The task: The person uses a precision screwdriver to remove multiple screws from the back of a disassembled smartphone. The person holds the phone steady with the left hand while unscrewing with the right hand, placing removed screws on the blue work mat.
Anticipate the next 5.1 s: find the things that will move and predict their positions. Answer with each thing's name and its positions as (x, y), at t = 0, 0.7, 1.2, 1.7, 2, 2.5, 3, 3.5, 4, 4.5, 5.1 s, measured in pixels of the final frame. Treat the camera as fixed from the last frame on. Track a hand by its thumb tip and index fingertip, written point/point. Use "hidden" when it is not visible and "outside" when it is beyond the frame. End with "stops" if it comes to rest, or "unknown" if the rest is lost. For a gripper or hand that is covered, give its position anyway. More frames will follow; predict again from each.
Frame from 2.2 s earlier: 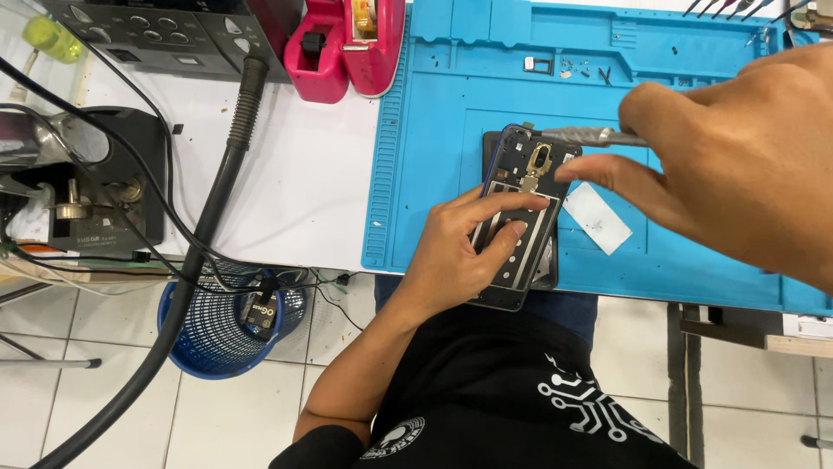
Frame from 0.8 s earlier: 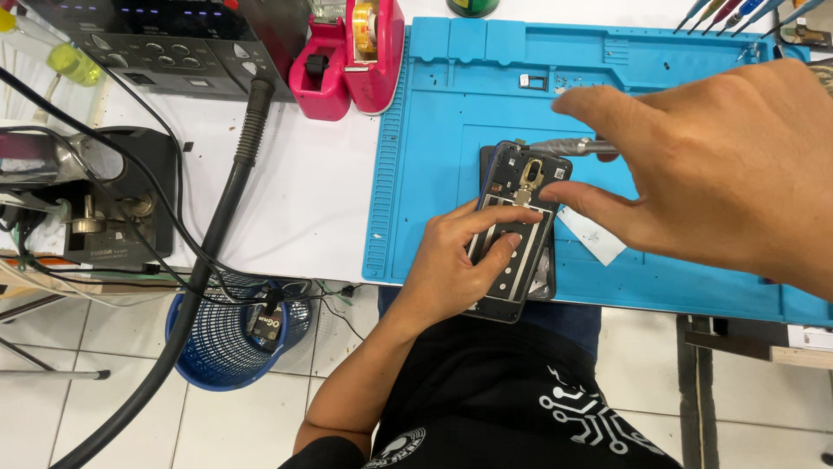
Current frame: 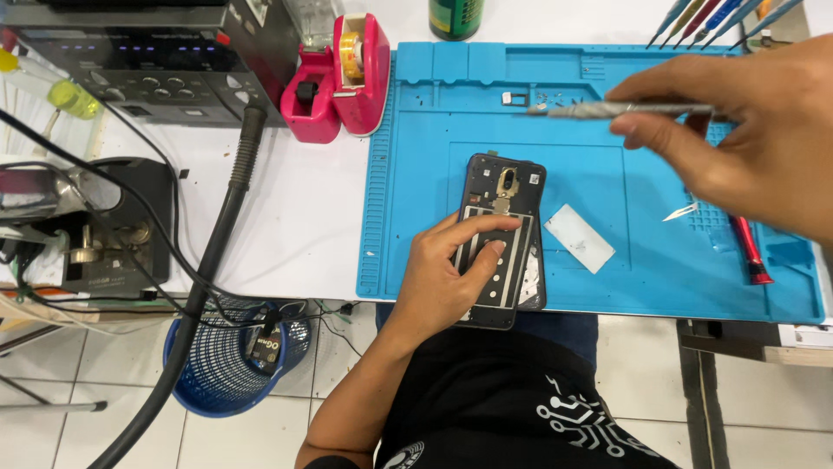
silver precision screwdriver: (622, 109) (633, 98) (603, 198) (595, 209) (592, 221) (587, 164) (571, 169) (583, 171) (572, 172) (592, 176) (589, 174)
left hand: (499, 244)/(516, 225) (500, 243)/(519, 225) (501, 240)/(500, 210) (494, 234)/(492, 234) (493, 233)/(491, 236) (495, 245)/(505, 217) (494, 247)/(507, 218) (495, 250)/(511, 222) stops
right hand: (616, 129)/(622, 95) (639, 102)/(623, 94) (610, 194)/(594, 198) (599, 211)/(582, 206) (592, 221)/(575, 223) (621, 177)/(594, 168) (609, 180)/(579, 169) (581, 181)/(599, 161) (587, 184)/(663, 194) (569, 224)/(591, 148) (573, 193)/(638, 183)

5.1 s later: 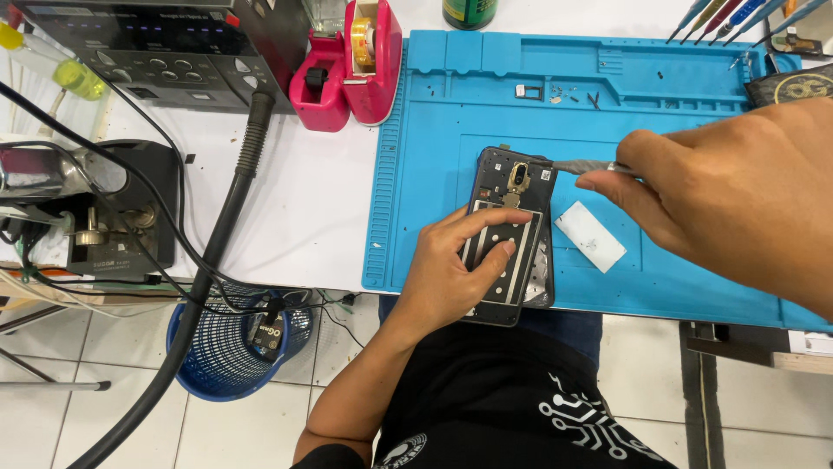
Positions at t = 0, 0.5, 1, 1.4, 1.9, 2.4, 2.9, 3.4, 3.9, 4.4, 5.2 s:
silver precision screwdriver: (609, 167) (607, 165) (600, 167) (599, 166) (604, 169) (675, 110) (639, 88) (666, 139) (621, 215) (621, 226) (563, 182)
left hand: (509, 243)/(527, 216) (510, 242)/(527, 217) (509, 245)/(527, 218) (509, 243)/(527, 217) (509, 242)/(526, 218) (510, 243)/(524, 217) (512, 243)/(527, 217) (517, 237)/(521, 222) (509, 231)/(511, 230) (515, 235)/(512, 235) (512, 242)/(526, 216)
right hand: (591, 186)/(660, 178) (587, 194)/(597, 132) (577, 178)/(661, 183) (572, 178)/(656, 182) (579, 209)/(596, 137) (666, 135)/(671, 94) (642, 93)/(642, 85) (661, 154)/(658, 126) (618, 225)/(610, 208) (622, 235)/(603, 220) (622, 177)/(574, 185)

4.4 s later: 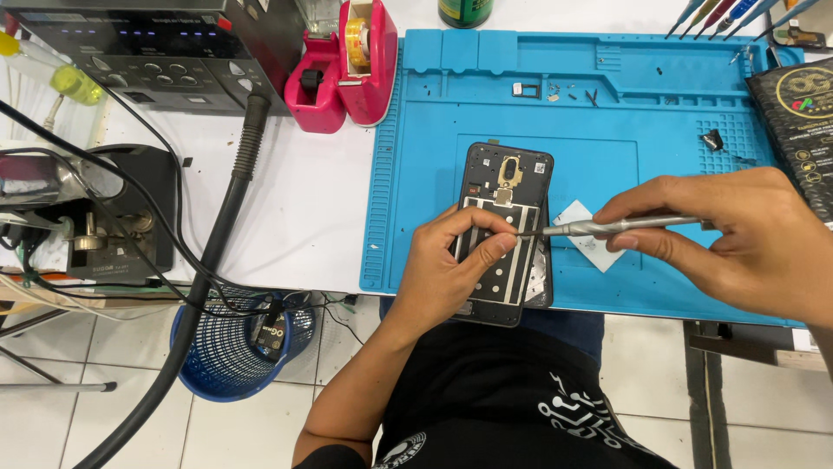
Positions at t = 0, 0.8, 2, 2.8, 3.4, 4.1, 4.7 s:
silver precision screwdriver: (618, 227) (558, 183) (573, 179) (563, 179) (639, 118) (625, 90) (671, 132)
left hand: (512, 236)/(509, 236) (509, 244)/(523, 217) (510, 245)/(526, 217) (509, 243)/(526, 216) (509, 247)/(526, 221) (513, 244)/(527, 219) (506, 229)/(516, 214)
right hand: (620, 236)/(601, 220) (618, 177)/(570, 187) (581, 195)/(604, 165) (556, 194)/(608, 180) (636, 147)/(634, 103) (627, 96)/(623, 82) (661, 146)/(662, 118)

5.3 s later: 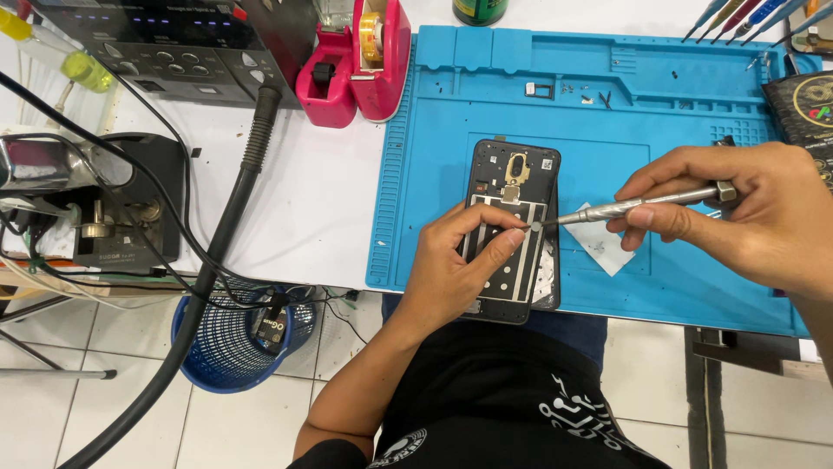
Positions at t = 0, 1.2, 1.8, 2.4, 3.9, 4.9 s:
silver precision screwdriver: (635, 207) (600, 171) (595, 167) (588, 160) (593, 170) (658, 92)
left hand: (519, 233)/(520, 230) (516, 243)/(533, 214) (516, 244)/(533, 216) (514, 246)/(536, 217) (515, 247)/(538, 219) (521, 241)/(532, 224)
right hand: (624, 213)/(620, 206) (629, 186)/(605, 169) (583, 194)/(648, 178) (577, 182)/(651, 174) (575, 192)/(597, 154) (653, 93)/(654, 88)

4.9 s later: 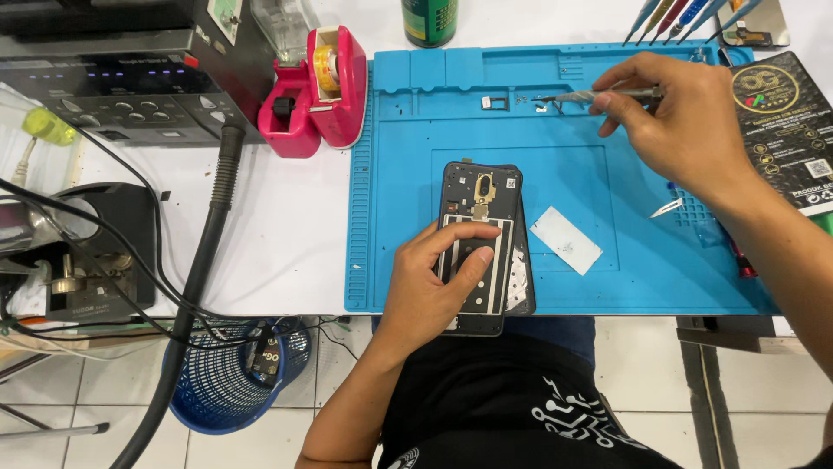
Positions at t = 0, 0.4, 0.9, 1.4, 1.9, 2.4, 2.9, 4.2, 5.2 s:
silver precision screwdriver: (601, 96) (602, 98) (583, 211) (581, 222) (600, 205) (565, 192) stops
left hand: (487, 251)/(496, 234) (488, 250)/(496, 233) (487, 247)/(485, 232) (484, 247)/(484, 251) (483, 251)/(493, 231) (483, 254)/(496, 237) stops
right hand: (597, 97)/(597, 93) (604, 97)/(602, 93) (589, 215)/(580, 212) (585, 222)/(573, 223) (609, 215)/(596, 187) (594, 197)/(577, 195) (558, 215)/(561, 155) (568, 198)/(568, 164) (557, 208)/(603, 194)

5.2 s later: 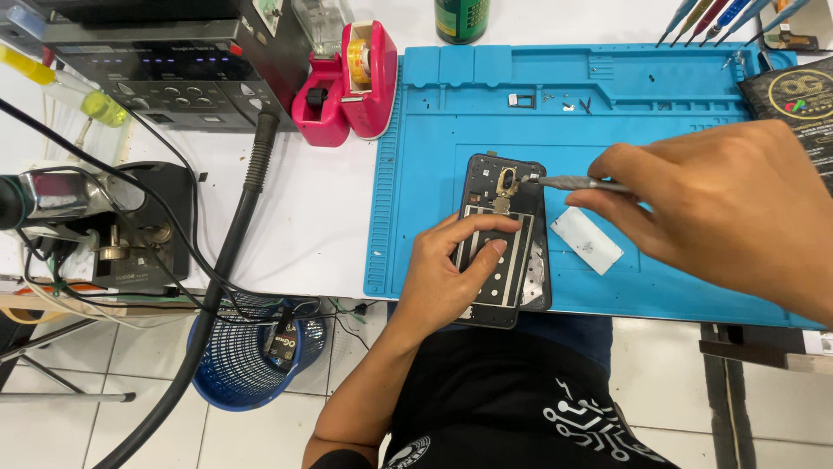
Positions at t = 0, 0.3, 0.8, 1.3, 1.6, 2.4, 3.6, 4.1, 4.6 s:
black opened smartphone: (497, 241) (491, 218) (530, 160) (578, 259) (534, 250) (497, 232) (501, 233) (504, 223) (519, 223)
silver precision screwdriver: (592, 184) (734, 163) (671, 219) (700, 152) (666, 128) (618, 102) (630, 207) (599, 230) (603, 243)
left hand: (500, 243)/(516, 227) (476, 219)/(417, 136) (533, 184)/(486, 136) (531, 234)/(558, 209) (532, 234)/(529, 193) (488, 217)/(447, 150) (500, 220)/(511, 208) (508, 214)/(517, 201) (530, 221)/(526, 226)
right hand: (578, 200)/(626, 188) (720, 190)/(744, 163) (613, 230)/(613, 247) (636, 176)/(646, 200) (682, 136)/(643, 136) (628, 95)/(618, 99) (649, 202)/(622, 206) (620, 224)/(592, 228) (619, 240)/(594, 240)

